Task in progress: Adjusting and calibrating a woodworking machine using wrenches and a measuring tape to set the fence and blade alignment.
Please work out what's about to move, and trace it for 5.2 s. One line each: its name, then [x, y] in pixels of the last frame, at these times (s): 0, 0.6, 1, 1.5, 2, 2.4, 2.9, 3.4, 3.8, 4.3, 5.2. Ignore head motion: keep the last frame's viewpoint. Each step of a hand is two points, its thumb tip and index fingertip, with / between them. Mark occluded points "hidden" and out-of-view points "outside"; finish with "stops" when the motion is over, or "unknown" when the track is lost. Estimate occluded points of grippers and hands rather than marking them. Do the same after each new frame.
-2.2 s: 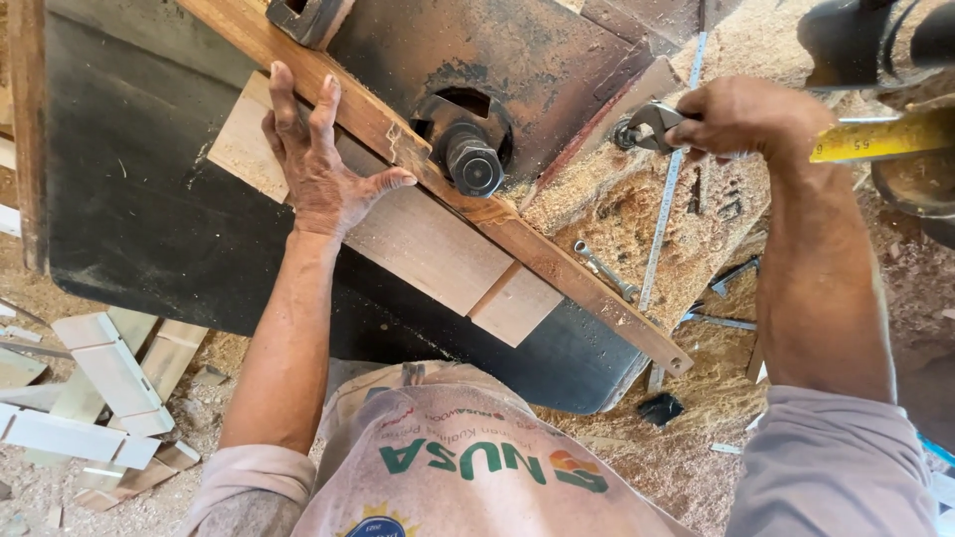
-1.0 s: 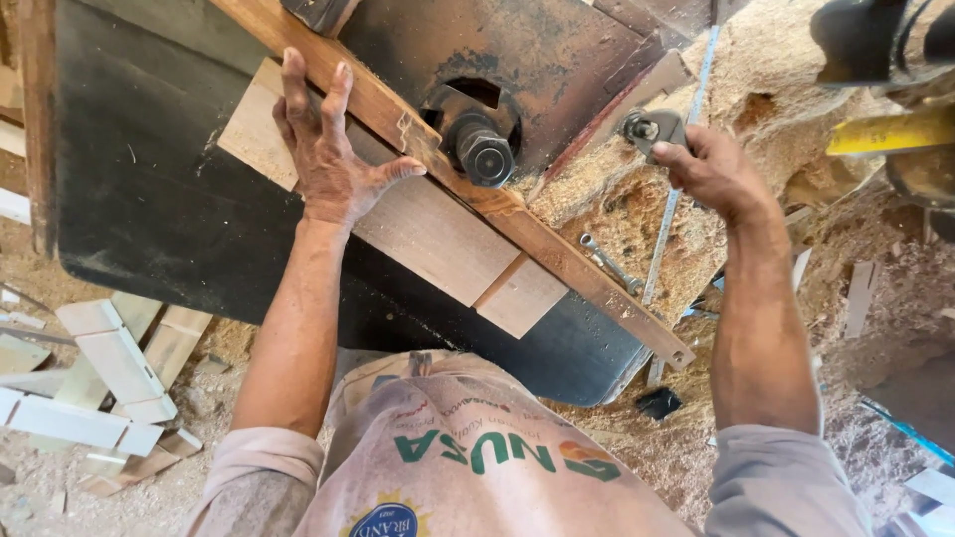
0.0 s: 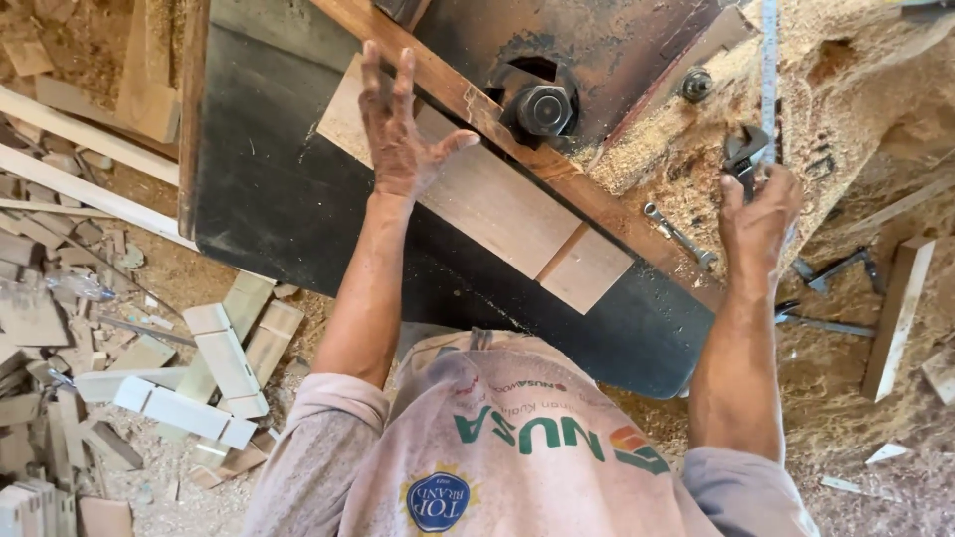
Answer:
pale wooden board with two grooves: [475, 191] [484, 189] [482, 183] [478, 182] [473, 174] [475, 177] [466, 173] [461, 174] [461, 177] [468, 174] [468, 179]
steel ruler: [768, 97] [768, 97] [768, 97] [768, 97] [768, 97] [768, 97] [768, 97] [768, 97] [768, 97] [797, 113] [824, 264]
left hand: [472, 135]/[402, 51] [383, 135]/[318, 103] [378, 125]/[323, 100] [369, 122]/[316, 103] [366, 118]/[309, 91] [375, 126]/[314, 95] [362, 124]/[307, 94] [353, 123]/[300, 95] [346, 128]/[297, 93] [336, 129]/[291, 95] [361, 170]/[309, 136]
right hand: [731, 177]/[762, 176] [596, 302]/[616, 297] [588, 291]/[603, 294] [589, 285]/[602, 288] [581, 284]/[597, 288] [582, 284]/[596, 288] [581, 284]/[600, 284] [577, 284]/[595, 286] [585, 287]/[600, 284] [753, 220]/[754, 227] [740, 316]/[752, 312]

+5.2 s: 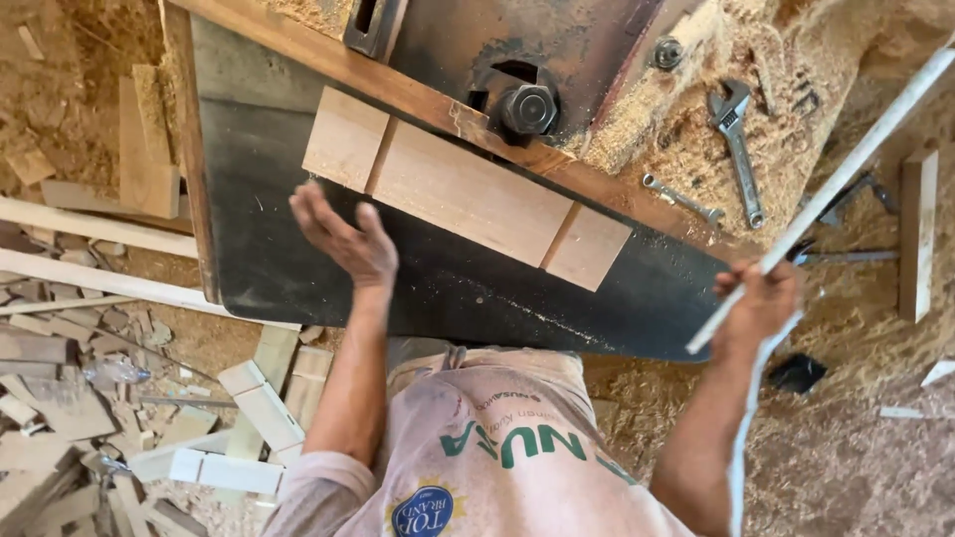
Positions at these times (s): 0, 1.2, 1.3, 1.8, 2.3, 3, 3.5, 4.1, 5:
pale wooden board with two grooves: [466, 191] [437, 188] [432, 187] [433, 181] [438, 175] stops
steel ruler: [821, 198] [419, 295] [423, 294] [440, 283] [452, 269] [453, 264] stops
left hand: [366, 204]/[312, 183] [444, 246]/[439, 253] [446, 244]/[443, 249] [455, 236]/[457, 247] [465, 226]/[462, 237] [465, 222]/[462, 233] [464, 220]/[461, 231] stops
right hand: [753, 265]/[763, 258] [503, 243]/[511, 229] [500, 236]/[508, 223] [499, 230]/[506, 197] [498, 226]/[501, 187] stops

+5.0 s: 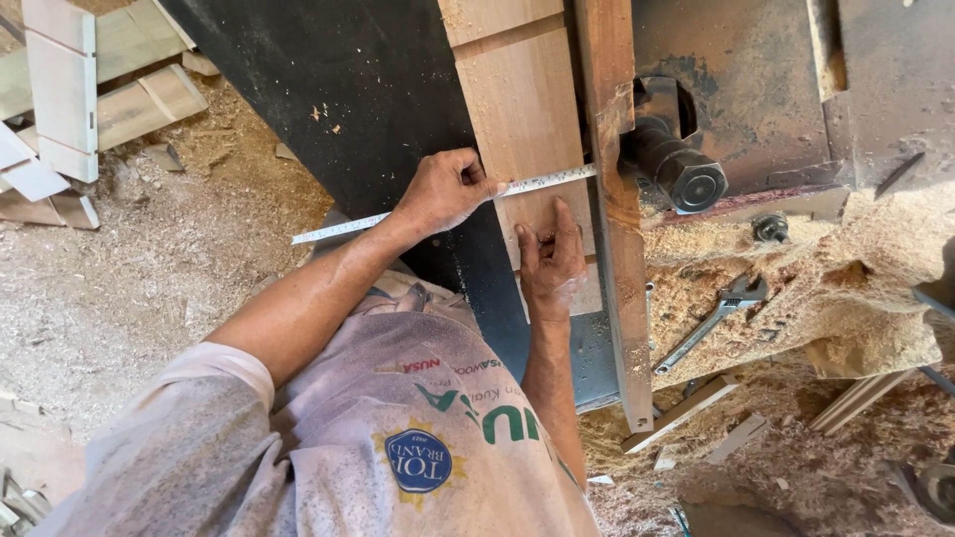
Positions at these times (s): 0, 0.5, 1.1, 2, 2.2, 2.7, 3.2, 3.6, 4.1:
pale wooden board with two grooves: [525, 131] [529, 128] [526, 144] [478, 228] stops
steel ruler: [445, 204] [399, 194] [286, 86] stops
long wooden fence bar: [613, 149] [613, 149] [613, 149] [604, 126] stops
left hand: [495, 183]/[480, 188] [466, 189]/[446, 185] [439, 105]/[422, 74] outside outside outside outside outside outside
right hand: [518, 224]/[561, 199] [520, 231]/[558, 212] [509, 281]/[569, 261] [607, 285]/[654, 273] [605, 286]/[653, 277] [626, 306]/[682, 304] [742, 301]/[750, 291] outside outside

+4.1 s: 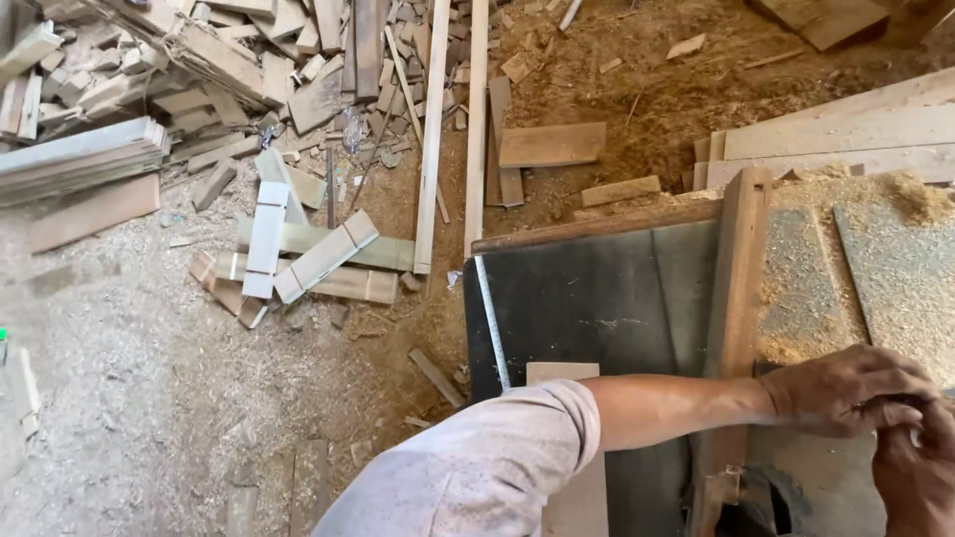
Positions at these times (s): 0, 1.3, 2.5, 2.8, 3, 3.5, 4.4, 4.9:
small combination spanner: outside outside outside outside outside [899, 422] [904, 349] [877, 374]
left hand: [907, 419]/[939, 397] [879, 383]/[892, 376] [834, 341]/[860, 341] [829, 335]/[853, 333] [827, 334]/[854, 332] [841, 335]/[856, 341] [853, 374]/[873, 363] [867, 387]/[872, 378]
right hand: [900, 407]/[897, 397] outside outside outside outside [908, 447]/[894, 437] [886, 380]/[886, 381] [858, 398]/[863, 402]

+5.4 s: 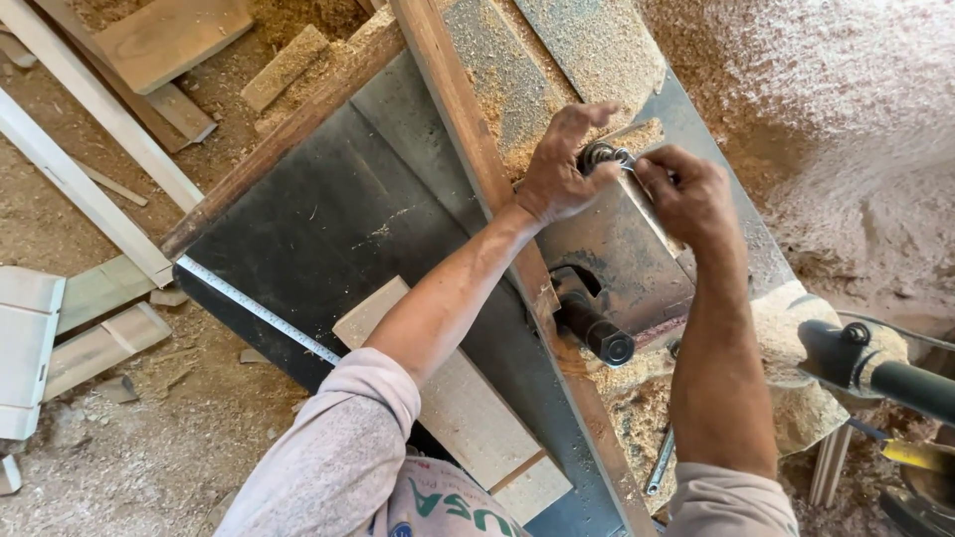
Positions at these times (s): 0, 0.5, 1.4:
small combination spanner: [651, 169] [641, 145] [648, 156]
left hand: [618, 163]/[618, 113] [595, 147]/[610, 128] [623, 163]/[620, 155]
right hand: [635, 174]/[635, 171] [632, 152]/[629, 148] [640, 166]/[641, 156]

